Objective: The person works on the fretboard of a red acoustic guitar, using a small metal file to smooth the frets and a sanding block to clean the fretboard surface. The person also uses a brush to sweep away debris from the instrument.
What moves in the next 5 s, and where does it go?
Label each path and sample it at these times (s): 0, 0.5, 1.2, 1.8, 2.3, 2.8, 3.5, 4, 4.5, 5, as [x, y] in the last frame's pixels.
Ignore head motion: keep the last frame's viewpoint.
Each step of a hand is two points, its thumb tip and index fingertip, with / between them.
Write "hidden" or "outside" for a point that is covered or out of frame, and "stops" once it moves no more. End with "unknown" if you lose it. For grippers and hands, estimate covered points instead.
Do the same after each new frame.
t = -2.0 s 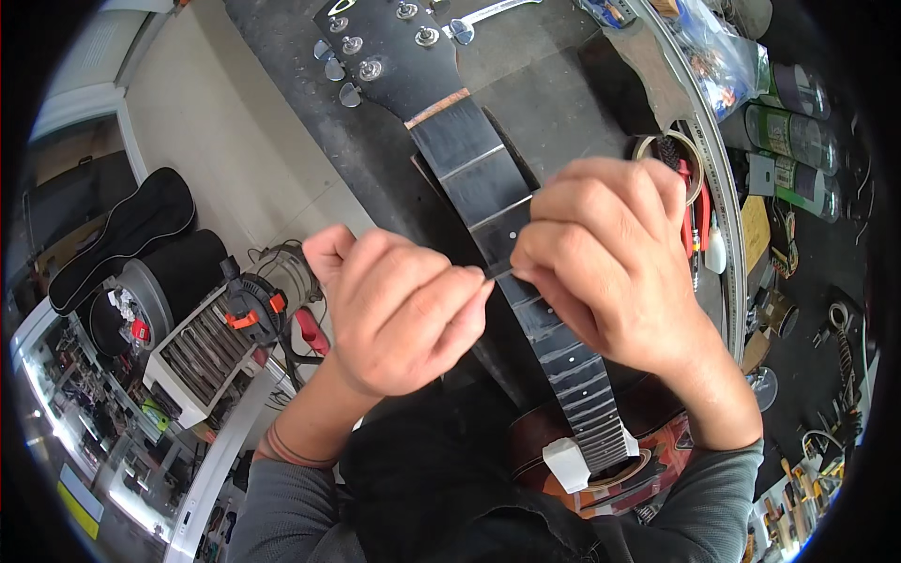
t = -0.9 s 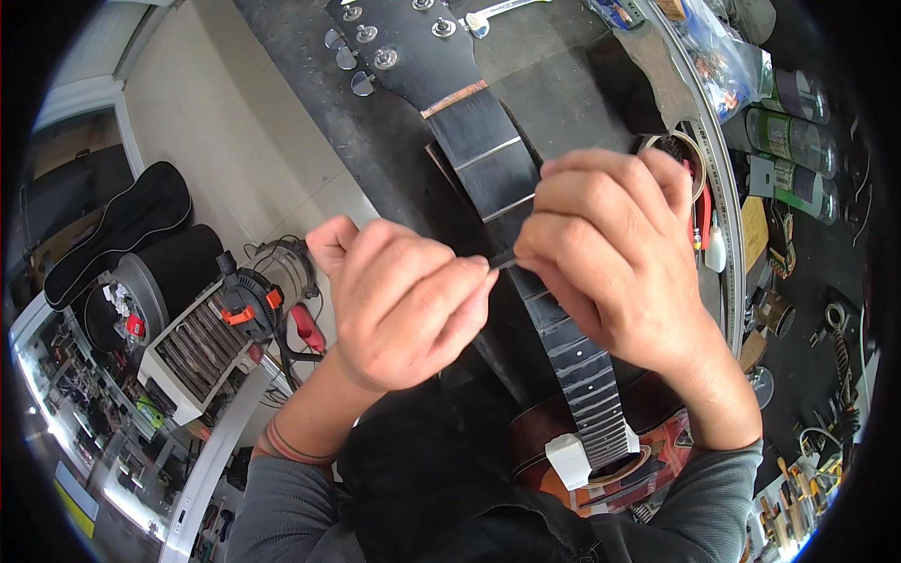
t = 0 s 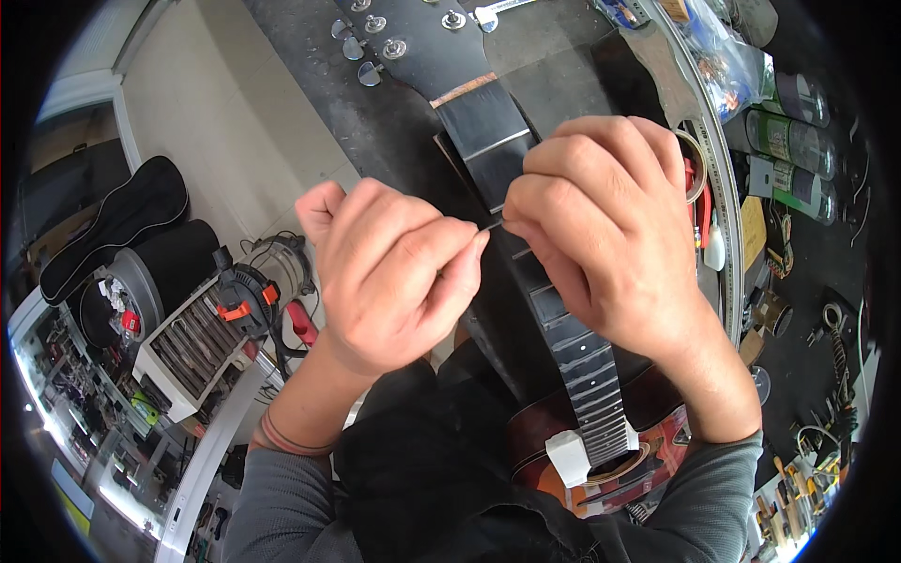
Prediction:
thin metal scraper blade: [494, 225] [499, 249] [441, 173] [406, 189] [485, 279] [431, 260] [417, 101] [466, 107] [512, 187] [482, 148]
left hand: [463, 236]/[464, 230] [471, 257]/[475, 252] [410, 204]/[402, 203] [380, 227]/[364, 222] [473, 295]/[475, 284] [413, 282]/[412, 284] [387, 136]/[378, 137] [424, 145]/[420, 131] [456, 201]/[459, 179] [441, 171]/[450, 141]
right hand: [529, 229]/[531, 207] [538, 249]/[533, 229] [658, 166]/[661, 116] [646, 225]/[658, 180] [638, 338]/[651, 310] [597, 449]/[610, 437] [644, 260]/[651, 221] [603, 136]/[591, 79] [554, 192]/[551, 125] [522, 152]/[512, 113]

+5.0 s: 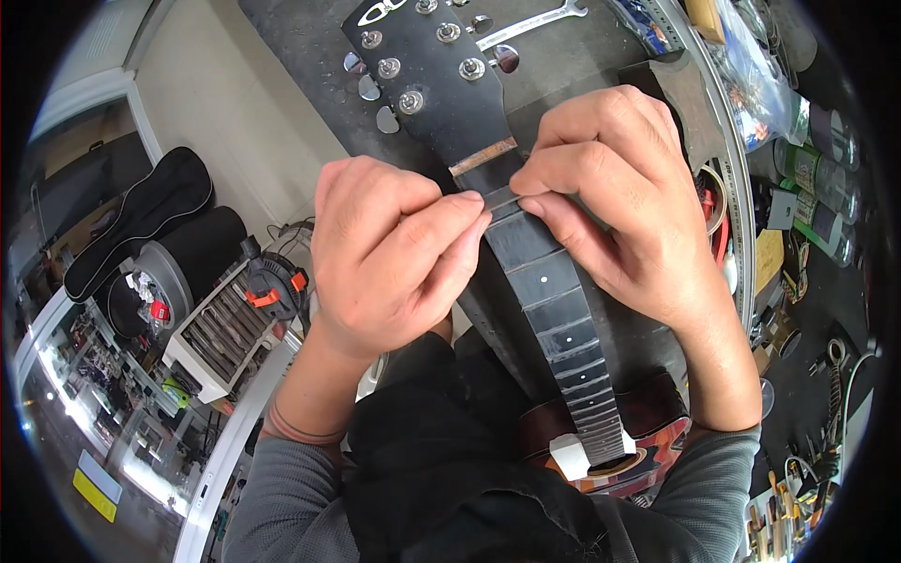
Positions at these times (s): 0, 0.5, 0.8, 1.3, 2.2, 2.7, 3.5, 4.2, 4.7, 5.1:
thin metal scraper blade: [503, 203] [493, 211] [479, 162] [507, 220] [521, 184] [531, 183] [481, 208] [459, 210] [332, 229] [506, 354]
left hand: [464, 215]/[471, 200] [470, 228]/[472, 221] [454, 196]/[460, 188] [476, 247]/[488, 231] [478, 212]/[487, 196] [481, 217]/[496, 200] [448, 244]/[462, 224] [445, 238]/[449, 228] [381, 210]/[369, 210] [480, 313]/[488, 303]
right hand: [541, 205]/[532, 175] [537, 216]/[536, 195] [534, 182]/[530, 156] [548, 230]/[547, 206] [549, 194]/[553, 173] [557, 202]/[561, 172] [528, 231]/[527, 201] [523, 227]/[519, 201] [505, 190]/[453, 114] [555, 475]/[562, 470]

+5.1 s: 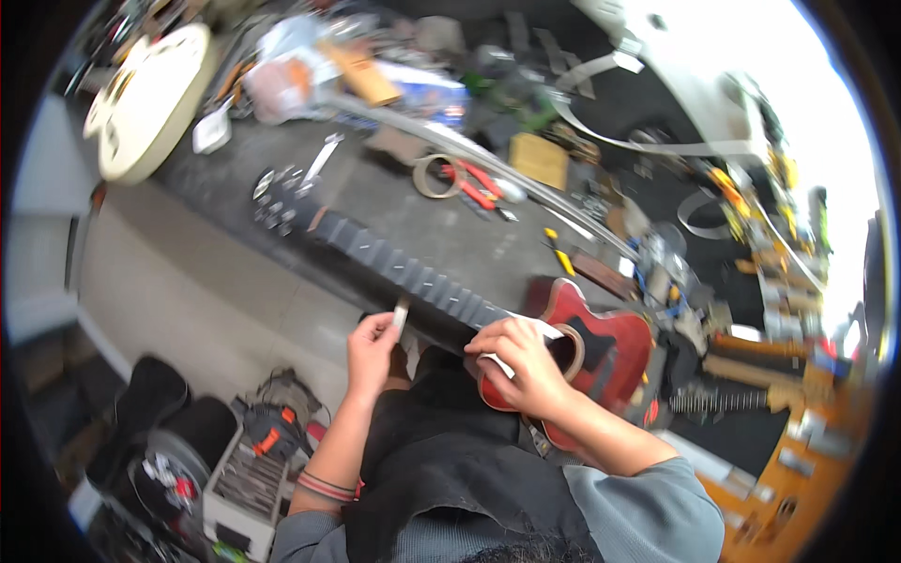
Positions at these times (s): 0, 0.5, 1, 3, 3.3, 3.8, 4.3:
thin metal scraper blade: [400, 317] hidden hidden hidden [422, 303] stops
folding metal straight razor: hidden hidden hidden [609, 429] [469, 448] [304, 477] [255, 449]
yellow-handled paintbrush: hidden [645, 386] [645, 386] [626, 372] [678, 366] [427, 268] [376, 205]
left hand: [395, 326]/[397, 319] [353, 298]/[343, 280] [383, 432]/[372, 422] [602, 444]/[593, 450] [466, 457]/[468, 463] [304, 488]/[321, 490] [248, 460]/[267, 466]
right hand: [483, 367]/[470, 350] [624, 398]/[630, 387] [692, 354]/[694, 350] [635, 355]/[641, 352] [692, 357]/[688, 359] [408, 249]/[418, 230] [365, 181]/[382, 187]

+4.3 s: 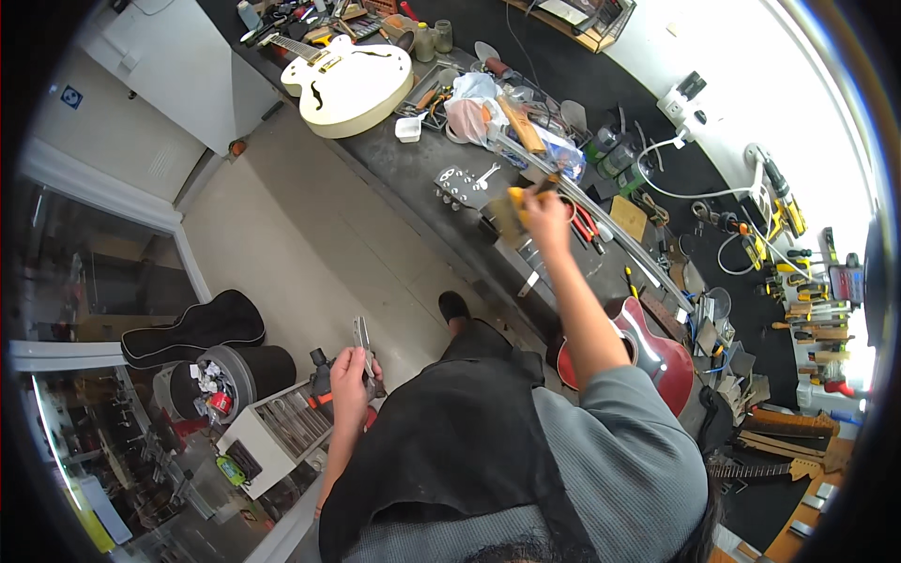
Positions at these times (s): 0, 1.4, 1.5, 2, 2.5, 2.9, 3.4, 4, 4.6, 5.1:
folding metal straight razor: [363, 345] [433, 231] [416, 228] [380, 215] [340, 270] [358, 323] [387, 279] [471, 219] [487, 217] [493, 225]
yellow-handled paintbrush: [515, 207] [554, 240] stops
left hand: [353, 351]/[364, 364] [433, 240]/[432, 244] [415, 227]/[416, 227] [378, 212]/[362, 205] [343, 285]/[324, 293] [335, 324]/[331, 323] [388, 290]/[386, 296] [475, 228]/[469, 226] [478, 229]/[480, 215] [486, 234]/[483, 223]
right hand: [512, 191]/[518, 200] [438, 213]/[446, 220] [442, 195]/[450, 206] [449, 184]/[451, 199] [399, 242]/[394, 261] [366, 309]/[366, 322] [475, 306]/[482, 306] [524, 213]/[518, 204] [498, 214]/[491, 203] [505, 223]/[497, 211]

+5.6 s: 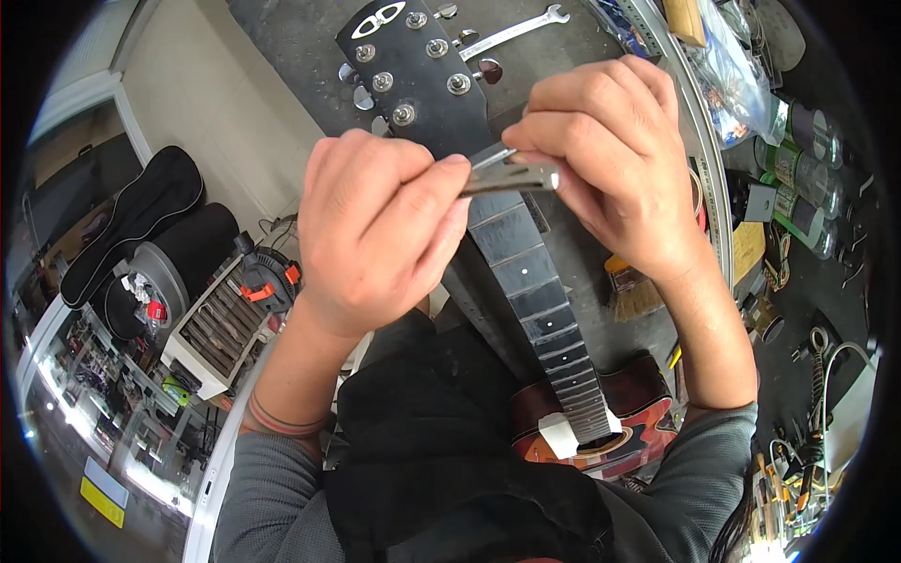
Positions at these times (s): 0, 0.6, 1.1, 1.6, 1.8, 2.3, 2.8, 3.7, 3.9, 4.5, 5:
folding metal straight razor: [493, 172] [478, 153] [515, 230] [501, 214] [505, 220] [497, 227] [474, 180] [490, 251] [458, 182] [466, 211] [472, 237]
left hand: [447, 196]/[457, 166] [456, 181]/[448, 166] [470, 244]/[482, 220] [453, 233]/[469, 201] [467, 235]/[468, 215] [451, 245]/[465, 211] [434, 207]/[437, 182] [455, 249]/[457, 231] [442, 206]/[430, 193] [445, 233]/[436, 218] [427, 251]/[435, 221]
right hand: [531, 162]/[521, 135] [527, 153]/[516, 126] [547, 218]/[539, 190] [540, 203]/[528, 174] [539, 214]/[533, 184] [536, 214]/[524, 186] [525, 180]/[506, 147] [531, 232]/[519, 207] [515, 184]/[494, 156] [517, 214]/[501, 187] [520, 217]/[501, 195]

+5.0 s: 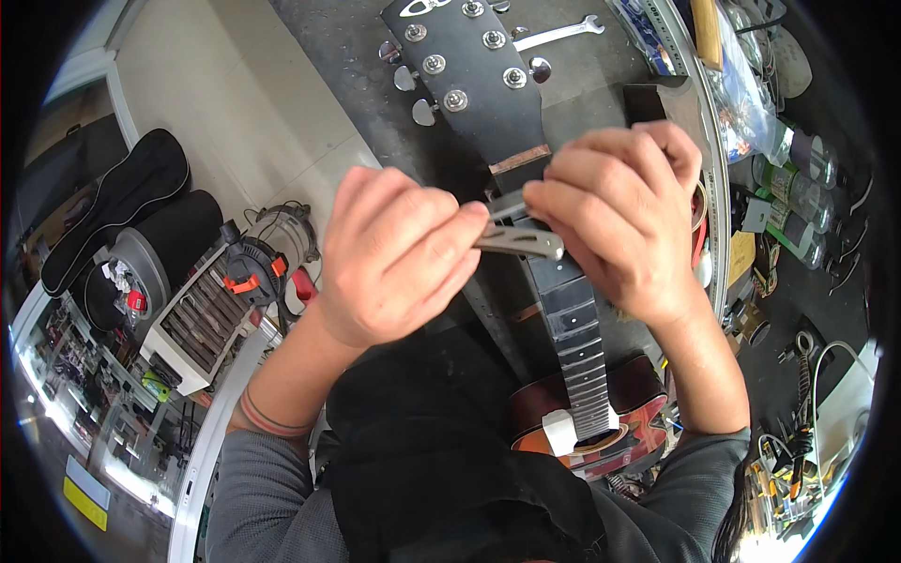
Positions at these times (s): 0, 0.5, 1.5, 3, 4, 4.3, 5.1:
folding metal straight razor: [508, 231] [506, 180] [567, 259] [561, 272] [542, 249] [540, 280] [525, 281]
left hand: [455, 243]/[476, 212] [462, 194]/[468, 175] [522, 263]/[540, 249] [516, 270]/[533, 254] [504, 264]/[515, 244] [490, 285]/[515, 258] [477, 284]/[498, 259]
right hand: [552, 215]/[543, 191] [569, 179]/[547, 145] [591, 252]/[594, 228] [589, 256]/[587, 230] [583, 254]/[578, 225] [578, 264]/[570, 234] [566, 265]/[559, 239]

